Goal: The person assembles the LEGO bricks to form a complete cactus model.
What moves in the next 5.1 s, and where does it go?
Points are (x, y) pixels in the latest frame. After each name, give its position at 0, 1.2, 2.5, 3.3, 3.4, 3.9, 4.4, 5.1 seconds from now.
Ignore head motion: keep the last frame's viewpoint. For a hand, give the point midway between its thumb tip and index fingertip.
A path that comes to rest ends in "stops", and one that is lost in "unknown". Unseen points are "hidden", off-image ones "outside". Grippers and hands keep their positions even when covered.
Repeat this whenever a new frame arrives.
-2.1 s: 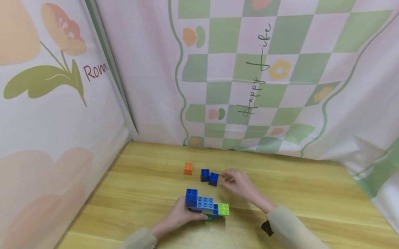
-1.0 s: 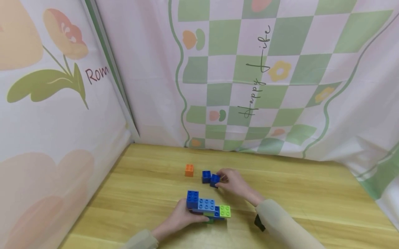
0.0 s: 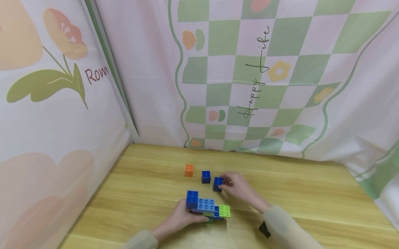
dark blue square brick: (218, 184) (224, 191) (233, 205) stops
right hand: (227, 183) (234, 189) (242, 203) (239, 206) (239, 206) (236, 207) stops

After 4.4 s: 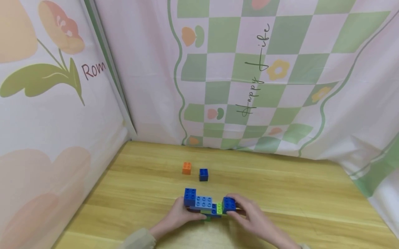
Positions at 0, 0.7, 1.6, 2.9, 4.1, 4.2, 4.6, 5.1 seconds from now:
right hand: (233, 205) (233, 205) (234, 202) (227, 177) (214, 174) stops

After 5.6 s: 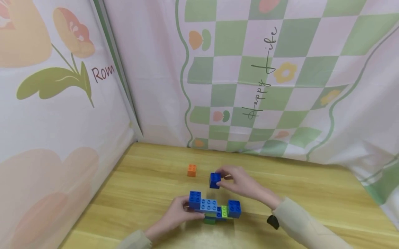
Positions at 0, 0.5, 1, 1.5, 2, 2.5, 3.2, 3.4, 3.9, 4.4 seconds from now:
dark blue square brick: (215, 181) (216, 188) (216, 195) (213, 200) stops
right hand: (224, 179) (225, 187) (225, 194) (223, 198) (222, 199) (221, 200) stops

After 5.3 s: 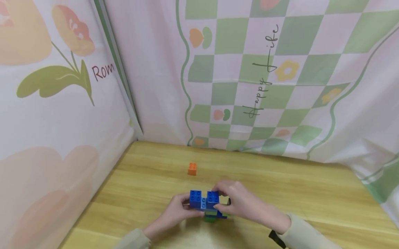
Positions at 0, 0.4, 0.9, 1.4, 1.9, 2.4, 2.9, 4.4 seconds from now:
orange square brick: (192, 169) (192, 169) (192, 169) (192, 169) (192, 169) (192, 169) (192, 168) (200, 169)
right hand: (220, 201) (220, 201) (221, 191) (222, 175) (216, 169) (209, 166) (202, 167) (207, 170)

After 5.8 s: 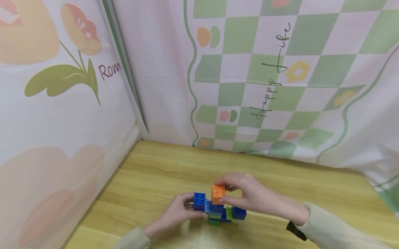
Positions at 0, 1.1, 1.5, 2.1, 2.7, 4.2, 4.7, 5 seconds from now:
multicolored LEGO cactus model: (215, 215) (215, 215) (215, 215) (214, 215) (215, 215) (219, 215) (224, 212) (224, 208)
dark blue square brick: (239, 212) (238, 214) (239, 213) (238, 213) (239, 213) (244, 211) (248, 208) (248, 205)
dark blue square brick: (216, 208) (216, 209) (216, 208) (216, 209) (216, 209) (221, 207) (225, 201) (226, 195)
orange square brick: (218, 194) (219, 196) (218, 196) (218, 196) (218, 196) (223, 194) (228, 187) (228, 181)
left hand: (214, 208) (214, 208) (214, 208) (214, 208) (214, 208) (214, 206) (220, 199) (218, 191)
right hand: (225, 193) (226, 198) (226, 199) (224, 198) (225, 198) (253, 211) (259, 207) (258, 203)

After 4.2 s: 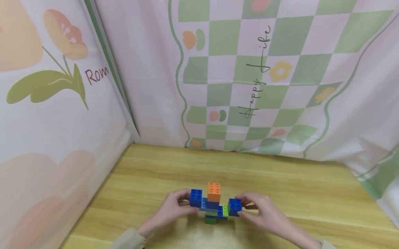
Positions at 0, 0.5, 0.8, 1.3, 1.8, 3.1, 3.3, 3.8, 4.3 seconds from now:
multicolored LEGO cactus model: (211, 212) (216, 209) (216, 205) (216, 201) (216, 197) stops
dark blue square brick: (235, 207) (239, 204) (239, 201) (237, 195) (235, 191) stops
dark blue square brick: (213, 204) (217, 198) (218, 192) (216, 187) (215, 182) stops
orange square brick: (214, 192) (219, 185) (219, 179) (216, 173) (216, 169) (216, 170) stops
left hand: (207, 203) (212, 197) (210, 189) (209, 186) (209, 182) (210, 184) stops
right hand: (243, 206) (249, 202) (249, 198) (247, 191) (246, 187) (245, 189) stops

